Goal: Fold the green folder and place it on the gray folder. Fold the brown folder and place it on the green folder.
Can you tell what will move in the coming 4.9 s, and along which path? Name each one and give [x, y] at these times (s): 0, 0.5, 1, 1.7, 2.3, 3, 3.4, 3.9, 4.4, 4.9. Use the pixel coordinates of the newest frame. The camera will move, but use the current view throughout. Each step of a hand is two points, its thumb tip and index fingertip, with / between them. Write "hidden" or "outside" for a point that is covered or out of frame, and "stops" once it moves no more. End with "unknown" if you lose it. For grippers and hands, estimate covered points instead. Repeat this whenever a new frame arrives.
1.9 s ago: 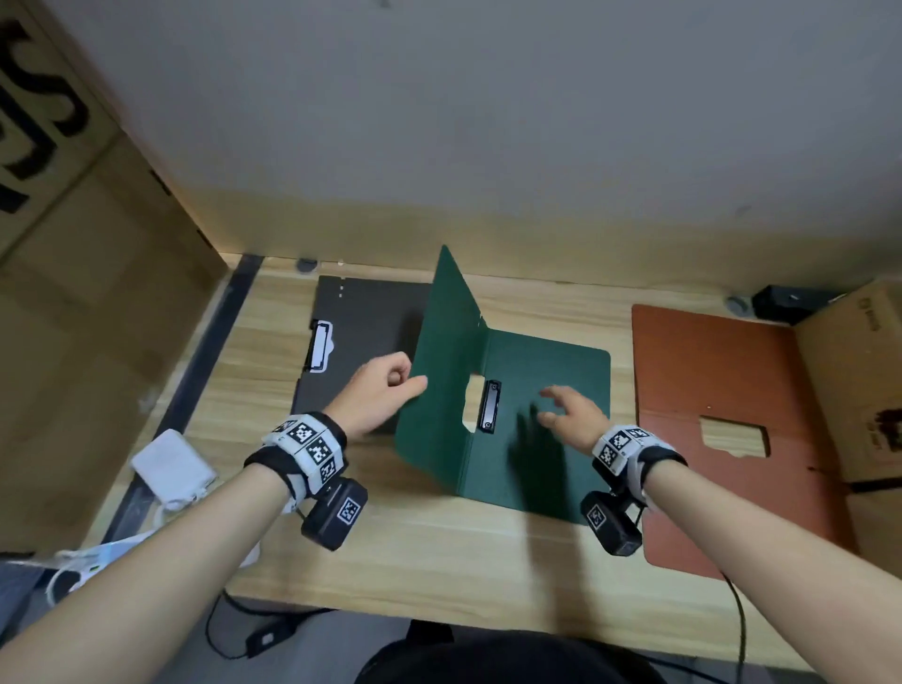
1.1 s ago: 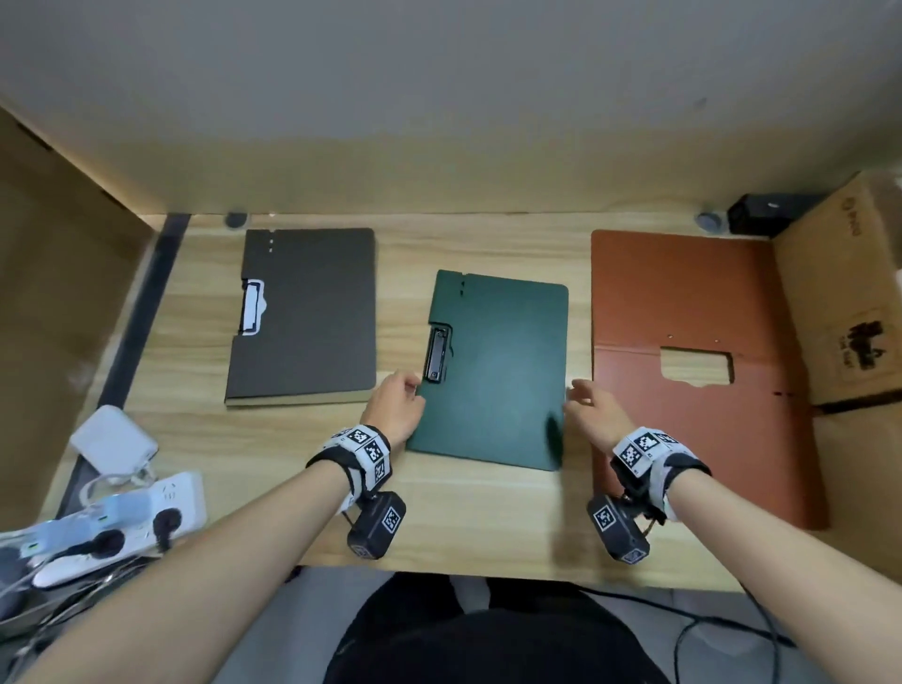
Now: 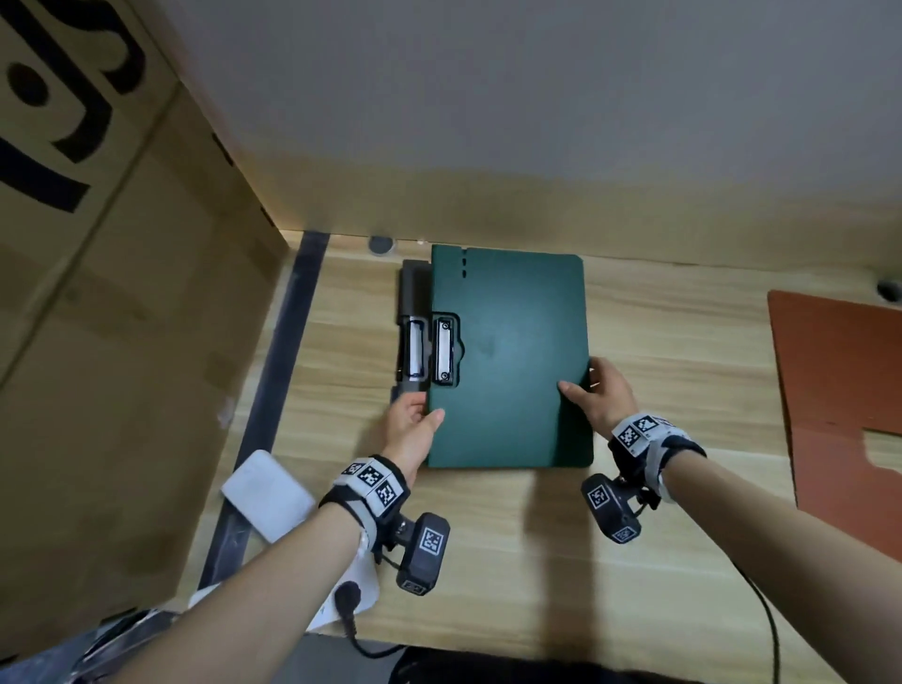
green folder: [510, 358] [475, 357] [529, 378] [603, 404] stops
brown folder: [846, 423] [846, 423] [846, 423] [846, 423] [858, 447] [795, 476] [771, 434] [783, 366] [885, 274] [767, 290]
left hand: [439, 413]/[429, 397] [416, 404]/[401, 376] [466, 422]/[449, 384] [526, 411]/[497, 375] [695, 457]/[671, 419] [774, 494]/[757, 495] [808, 396]/[806, 395] outside [900, 315]/outside [787, 339]/[843, 308]
right hand: [558, 387]/[576, 367] [515, 398]/[541, 371] [572, 435]/[598, 407] [699, 437]/[701, 415] [797, 477]/[838, 440] [817, 548]/[801, 492] [901, 455]/[889, 404] outside outside outside

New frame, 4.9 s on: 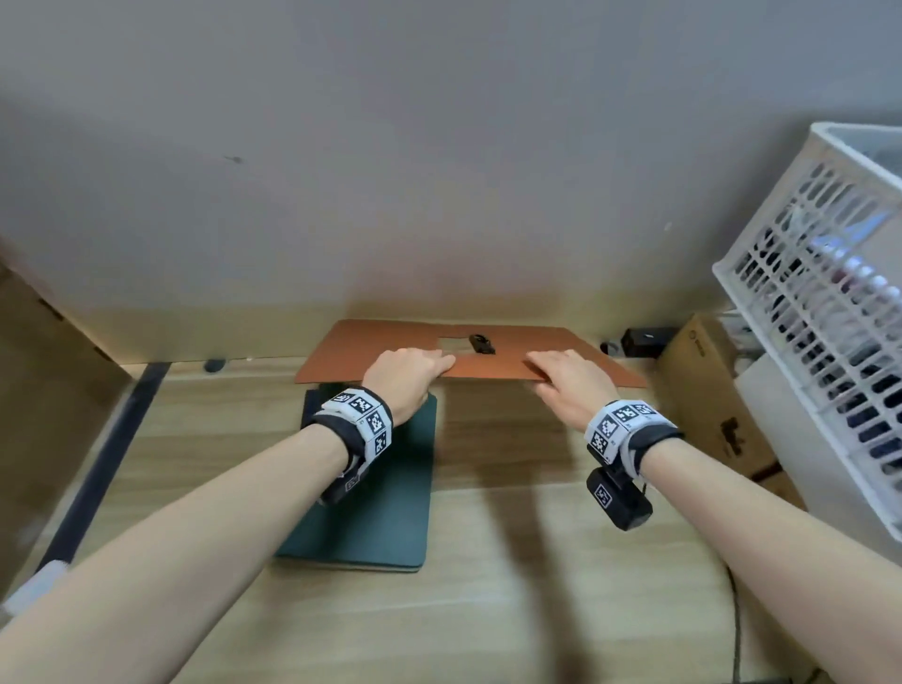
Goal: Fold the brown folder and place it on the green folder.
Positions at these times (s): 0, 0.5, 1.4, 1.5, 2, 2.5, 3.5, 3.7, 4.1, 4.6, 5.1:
green folder: [369, 501] [369, 501] [369, 501] [369, 501] [369, 501] [369, 501] [369, 501] [369, 501] [223, 366] [290, 325] [290, 318]
brown folder: [465, 353] [447, 458] [455, 458] [454, 455] [501, 453] [522, 465] [383, 467] [368, 470] stops
left hand: [413, 379]/[452, 354] [393, 544]/[432, 503] [336, 474]/[321, 444] [333, 467]/[321, 438] [443, 412]/[461, 392] [457, 496]/[457, 480] [322, 500]/[319, 487] [291, 504]/[290, 493] [304, 459]/[288, 449] [318, 415]/[301, 439] [337, 423]/[313, 442]
right hand: [531, 378]/[528, 355] [506, 540]/[498, 509] [482, 531]/[492, 459] [479, 530]/[492, 458] [517, 479]/[522, 464] [580, 491]/[588, 484] [426, 488]/[449, 473] [407, 491]/[429, 479] [414, 467]/[427, 466] [411, 449]/[424, 456] [405, 446]/[414, 453]

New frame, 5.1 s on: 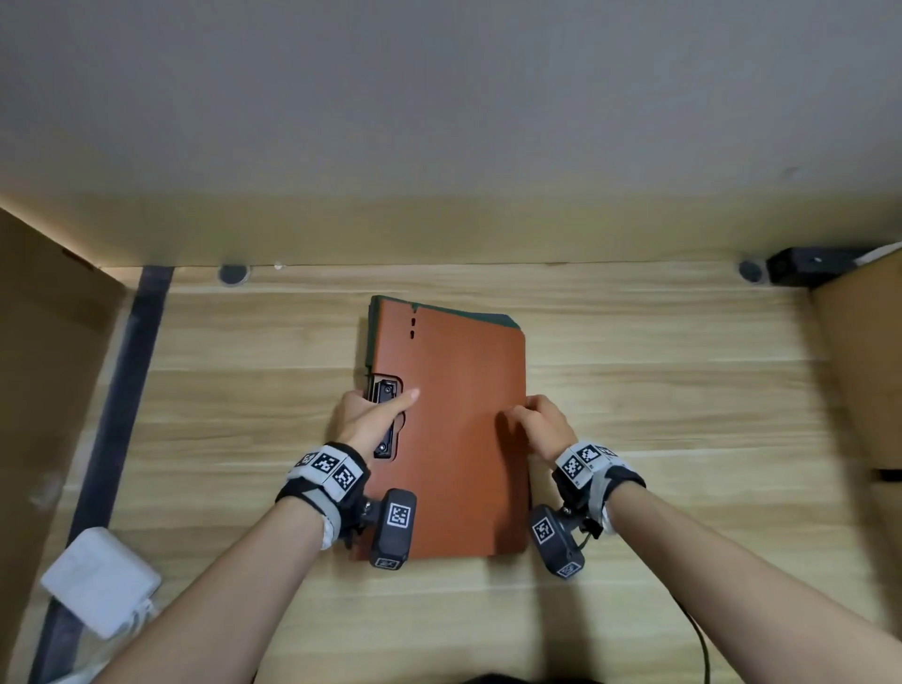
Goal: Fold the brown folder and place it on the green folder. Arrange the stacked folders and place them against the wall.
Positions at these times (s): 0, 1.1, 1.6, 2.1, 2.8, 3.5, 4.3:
green folder: [458, 313] [503, 346] [503, 353] [502, 320] [532, 317] [532, 302] [493, 286]
brown folder: [448, 427] [506, 387] [505, 392] [507, 375] [510, 381] [521, 369] [492, 350]
gray folder: hidden [500, 326] [502, 333] [503, 306] [531, 303] [510, 286] [491, 271]
dark blue folder: hidden [492, 294] [491, 296] [490, 274] [511, 280] [492, 264] [475, 250]
left hand: [423, 385]/[382, 396] [447, 415]/[422, 378] [481, 406]/[388, 311] [397, 280]/[361, 283] [479, 307]/[455, 291] [499, 331]/[446, 317] [422, 400]/[394, 346]
right hand: [505, 411]/[514, 418] [592, 375]/[612, 331] [586, 353]/[596, 310] [628, 290]/[584, 287] [635, 278]/[609, 281] [609, 330]/[601, 308] [568, 347]/[575, 312]

